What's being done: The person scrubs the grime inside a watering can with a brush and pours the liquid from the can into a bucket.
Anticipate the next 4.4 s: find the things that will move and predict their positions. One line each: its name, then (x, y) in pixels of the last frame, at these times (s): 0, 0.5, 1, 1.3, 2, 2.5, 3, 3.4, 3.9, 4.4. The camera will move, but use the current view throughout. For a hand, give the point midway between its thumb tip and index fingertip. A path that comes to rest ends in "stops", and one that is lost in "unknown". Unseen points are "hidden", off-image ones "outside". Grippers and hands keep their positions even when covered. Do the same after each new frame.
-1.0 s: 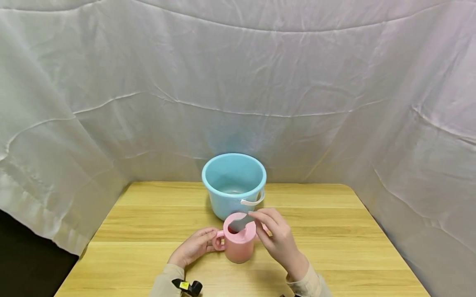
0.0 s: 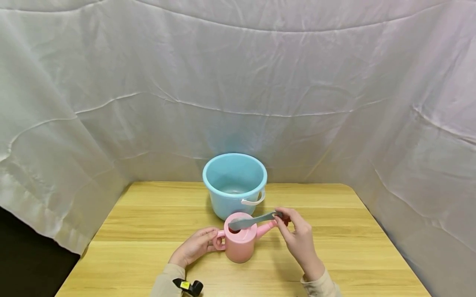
blue-gray scrub brush: (257, 219) (261, 222) (267, 223) (269, 221) (291, 212) (305, 205) (308, 208) (306, 213) (304, 216) (300, 219)
right hand: (277, 214) (286, 216) (292, 215) (294, 217) (319, 211) (329, 209) (328, 213) (324, 217) (322, 224) (319, 233)

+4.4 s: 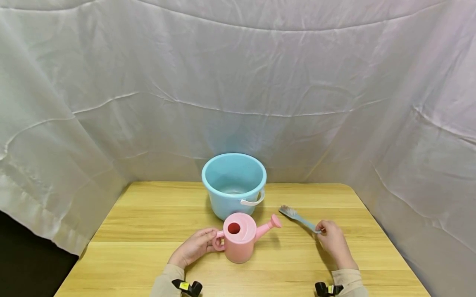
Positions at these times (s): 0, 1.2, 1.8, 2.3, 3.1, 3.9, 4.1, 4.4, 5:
right hand: (319, 233) (315, 238) (315, 238) (315, 238) (315, 238) (312, 226) (311, 222) (312, 211) (297, 187)

